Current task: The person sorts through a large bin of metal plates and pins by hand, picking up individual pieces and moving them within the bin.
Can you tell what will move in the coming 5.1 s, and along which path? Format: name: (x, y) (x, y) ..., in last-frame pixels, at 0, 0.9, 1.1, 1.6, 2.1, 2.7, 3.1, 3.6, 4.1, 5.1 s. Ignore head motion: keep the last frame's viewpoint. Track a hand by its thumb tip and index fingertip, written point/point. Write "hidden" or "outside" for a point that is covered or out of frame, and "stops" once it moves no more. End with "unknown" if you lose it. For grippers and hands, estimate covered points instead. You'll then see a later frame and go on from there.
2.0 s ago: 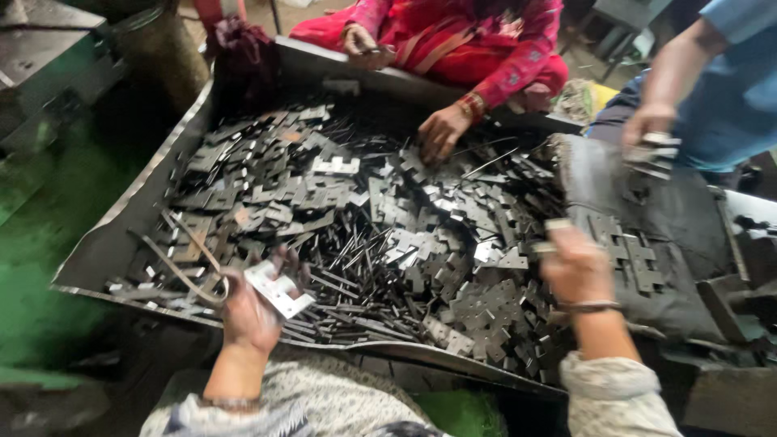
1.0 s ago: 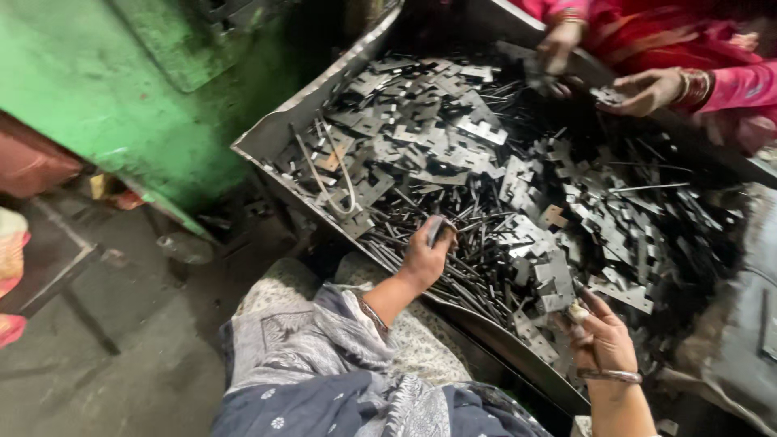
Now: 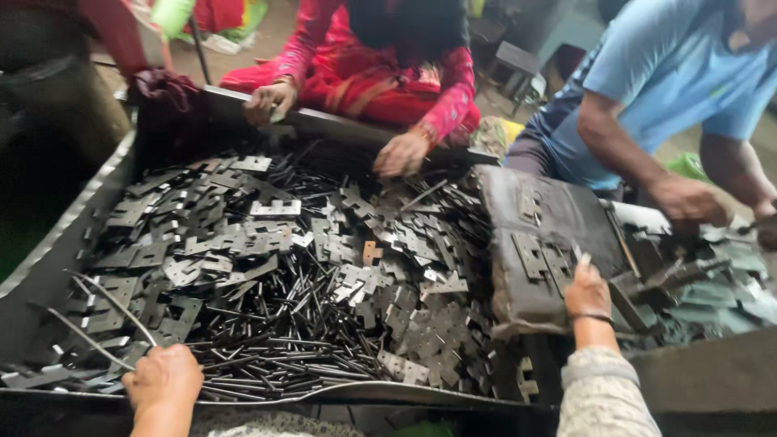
U-shaped bent metal rod: (109, 328) hidden hidden (12, 393) (12, 393) (12, 393) (12, 393) (97, 309) (163, 242) (240, 351)
steel hinge plate: hidden hidden hidden hidden hidden (138, 370) (40, 372) (43, 366) (52, 363) (65, 364)
left hand: (192, 364)/(180, 364) (261, 336)/(243, 331) (274, 325)/(259, 320) (265, 307)/(258, 314) (283, 304)/(276, 308) (148, 339)/(168, 338) (77, 360)/(47, 346) (95, 359)/(49, 345) (97, 357)/(58, 340) (94, 366)/(55, 348)
right hand: (572, 274)/(585, 247) outside outside outside unknown

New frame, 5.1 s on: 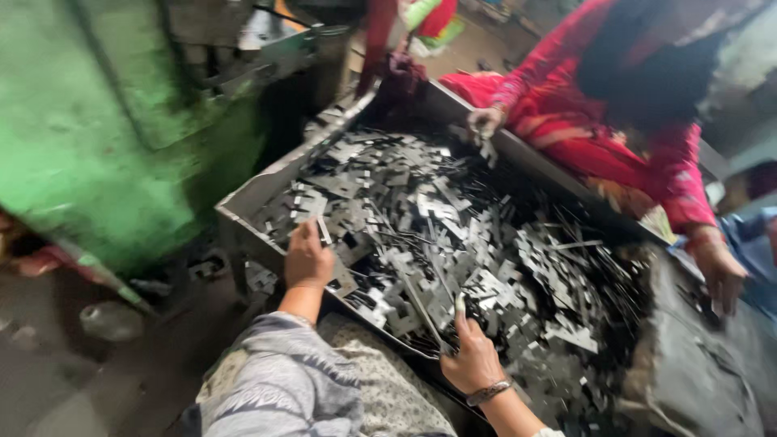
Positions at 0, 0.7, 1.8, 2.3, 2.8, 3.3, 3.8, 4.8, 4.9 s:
U-shaped bent metal rod: (427, 297) (534, 364) (385, 242) stops
steel hinge plate: (322, 231) (331, 225) (470, 316) (485, 290) (494, 336) (727, 365) (714, 382) stops
steel hinge plate: hidden hidden (517, 344) (539, 371) (529, 347) (737, 369) (729, 390) hidden hidden
steel hinge plate: hidden hidden hidden hidden hidden hidden (440, 277) (461, 325) (470, 341)
steel hinge plate: hidden hidden hidden hidden hidden hidden hidden (548, 351) (514, 343)
left hand: (322, 243)/(315, 217) (320, 228)/(319, 215) (438, 321)/(447, 316) (458, 295)/(460, 287) (458, 308)/(477, 311) (439, 310)/(440, 292) (434, 296)/(432, 286) (467, 297)/(475, 296) (470, 315)/(487, 320)
right hand: (447, 354)/(463, 304) (549, 428)/(566, 375) (516, 359)/(506, 334) (543, 393)/(548, 371) (518, 379)/(526, 350) (700, 396)/(711, 380) (527, 367)/(527, 339) (568, 357)/(570, 343) (525, 355)/(531, 331)

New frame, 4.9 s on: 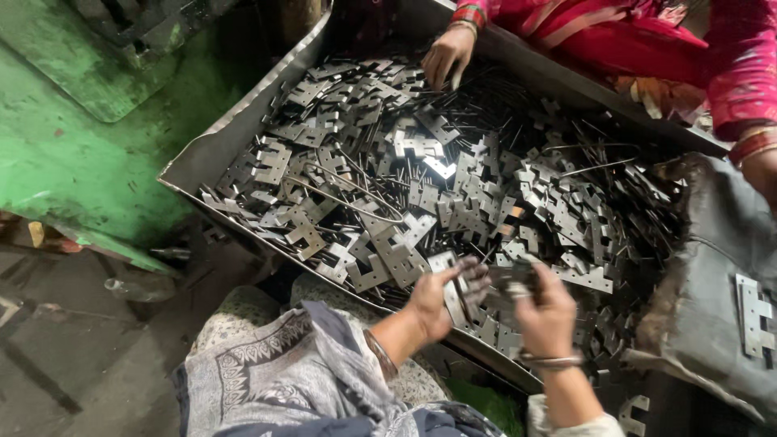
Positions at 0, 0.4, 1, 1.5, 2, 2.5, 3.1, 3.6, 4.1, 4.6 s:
steel hinge plate: (452, 286) (565, 281) (770, 331) (770, 331) (770, 331) (770, 331) hidden hidden hidden hidden
steel hinge plate: (510, 279) (578, 278) hidden hidden hidden hidden hidden hidden hidden hidden
steel hinge plate: hidden hidden (422, 228) (445, 279) (443, 260) (397, 265) (584, 266) (730, 304) (730, 304) hidden
steel hinge plate: hidden hidden hidden (511, 294) (567, 303) (523, 295) (590, 274) hidden hidden hidden
steel hinge plate: hidden hidden hidden hidden hidden hidden hidden (377, 217) (416, 220) (419, 230)
left hand: (454, 257)/(474, 260) (425, 295)/(429, 257) (425, 234)/(421, 218) (432, 269)/(431, 270) (434, 253)/(431, 252) (410, 244)/(421, 242) (442, 289)/(433, 250) (373, 251)/(378, 228) (419, 239)/(428, 228) (434, 237)/(437, 234)
right hand: (522, 290)/(529, 264) (580, 293)/(585, 270) (596, 295)/(583, 267) (544, 315)/(529, 297) (606, 299)/(604, 293) (527, 299)/(520, 287) (593, 304)/(594, 284) (590, 286)/(600, 279) (543, 295)/(546, 284) (549, 298)/(551, 275)

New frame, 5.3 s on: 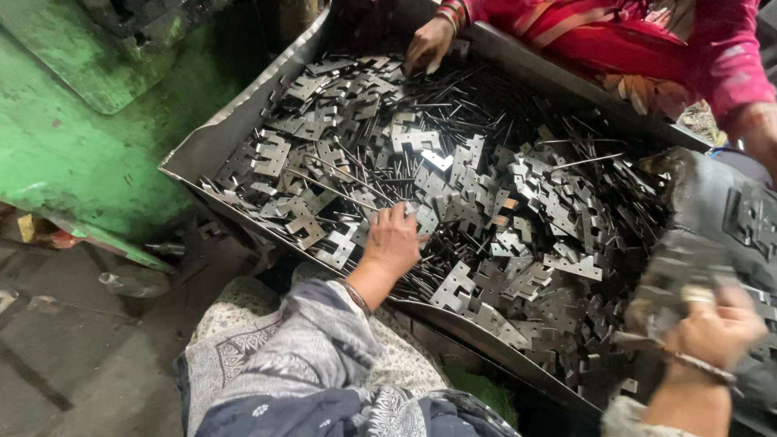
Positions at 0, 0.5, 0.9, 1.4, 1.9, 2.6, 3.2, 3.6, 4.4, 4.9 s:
steel hinge plate: (686, 269) (725, 302) (725, 302) (725, 302) (725, 302) (725, 302) hidden hidden hidden hidden
steel hinge plate: (415, 216) (418, 211) (393, 206) (454, 271) (445, 290) outside hidden hidden hidden hidden
steel hinge plate: hidden hidden (467, 284) (536, 291) (457, 303) hidden hidden hidden hidden hidden
steel hinge plate: hidden hidden hidden hidden hidden (415, 215) (422, 183) (436, 277) (408, 274) (450, 270)
steel hinge plate: hidden hidden hidden hidden hidden hidden hidden (553, 294) (508, 284) (463, 283)
left hand: (423, 234)/(408, 217) (419, 225)/(415, 224) (397, 186)/(404, 177) (441, 265)/(445, 266) (437, 260)/(464, 273) (405, 268)/(422, 244) (423, 214)/(425, 192) (425, 272)/(425, 271) (424, 249)/(438, 245) (458, 258)/(472, 272)
right hand: (690, 289)/(695, 275) (520, 276)/(522, 251) (468, 293)/(477, 259) (541, 313)/(541, 288) (472, 295)/(469, 268) outside (510, 315)/(490, 275) (564, 310)/(556, 289) (515, 297)/(511, 270) (465, 307)/(464, 268)

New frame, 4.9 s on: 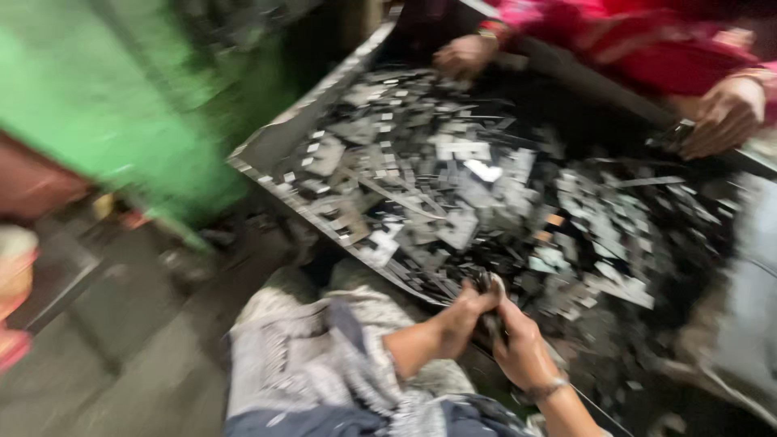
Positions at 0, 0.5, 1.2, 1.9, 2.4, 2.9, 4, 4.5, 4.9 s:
steel hinge plate: (480, 289) outside hidden hidden hidden hidden hidden hidden hidden
steel hinge plate: hidden (390, 239) (433, 236) (419, 239) (501, 284) outside hidden hidden hidden
steel hinge plate: hidden hidden (521, 332) (562, 314) (517, 293) hidden hidden hidden hidden
steel hinge plate: hidden hidden hidden hidden hidden (420, 250) (417, 260) (407, 242) (430, 275)
steel hinge plate: hidden hidden hidden hidden hidden hidden (566, 271) (586, 317) (538, 315)
left hand: (489, 278)/(502, 294) (395, 265)/(387, 228) (438, 248)/(443, 237) (448, 259)/(441, 257) (503, 296)/(497, 279) (412, 255)/(398, 241) (399, 260)/(412, 258) (407, 252)/(412, 246) (441, 259)/(452, 258)
right hand: (491, 328)/(494, 289) outside (527, 350)/(517, 321) (571, 312)/(565, 288) (520, 321)/(527, 284) outside (572, 286)/(568, 265) (600, 317)/(593, 311) (546, 317)/(542, 291)

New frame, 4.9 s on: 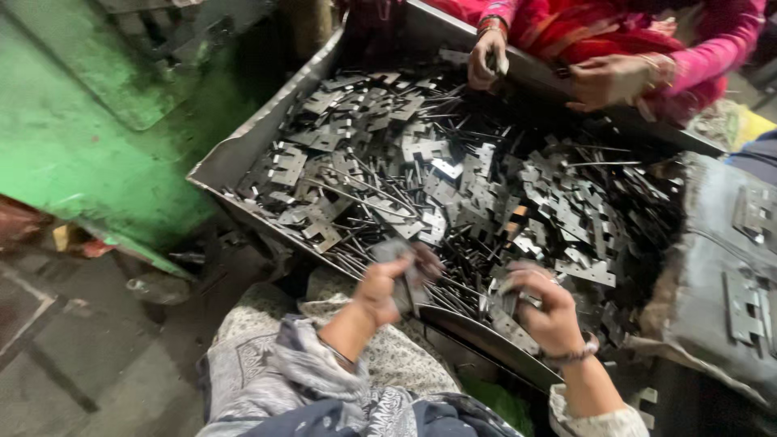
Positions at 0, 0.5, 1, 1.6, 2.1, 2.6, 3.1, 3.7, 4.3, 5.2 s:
steel hinge plate: (401, 269) (477, 265) (755, 316) hidden hidden hidden hidden hidden hidden hidden
steel hinge plate: (510, 297) (491, 272) hidden hidden hidden hidden hidden hidden hidden hidden
steel hinge plate: hidden hidden (410, 207) (341, 192) (400, 273) (426, 276) (624, 282) (742, 303) stops
steel hinge plate: hidden hidden hidden hidden (524, 264) (499, 280) (642, 288) hidden hidden hidden
steel hinge plate: hidden hidden hidden hidden hidden hidden (447, 231) (429, 240) (453, 269) (470, 260)
steel hinge plate: hidden hidden hidden hidden hidden hidden (555, 297) (540, 288) (586, 297) (493, 278)
left hand: (410, 253)/(420, 251) (464, 281)/(460, 260) (408, 211)/(418, 198) (322, 177)/(331, 166) (385, 275)/(397, 271) (419, 248)/(436, 245) (450, 260)/(455, 235) (431, 230)/(436, 226) (446, 265)/(446, 264) (475, 264)/(481, 260)
right hand: (518, 298)/(512, 274) (504, 300)/(506, 268) (713, 314)/(726, 289) (521, 265)/(513, 240) (557, 273)/(557, 259) (512, 296)/(518, 280) (640, 296)/(646, 282) (548, 284)/(561, 271) (578, 298)/(590, 283) (490, 300)/(492, 273)

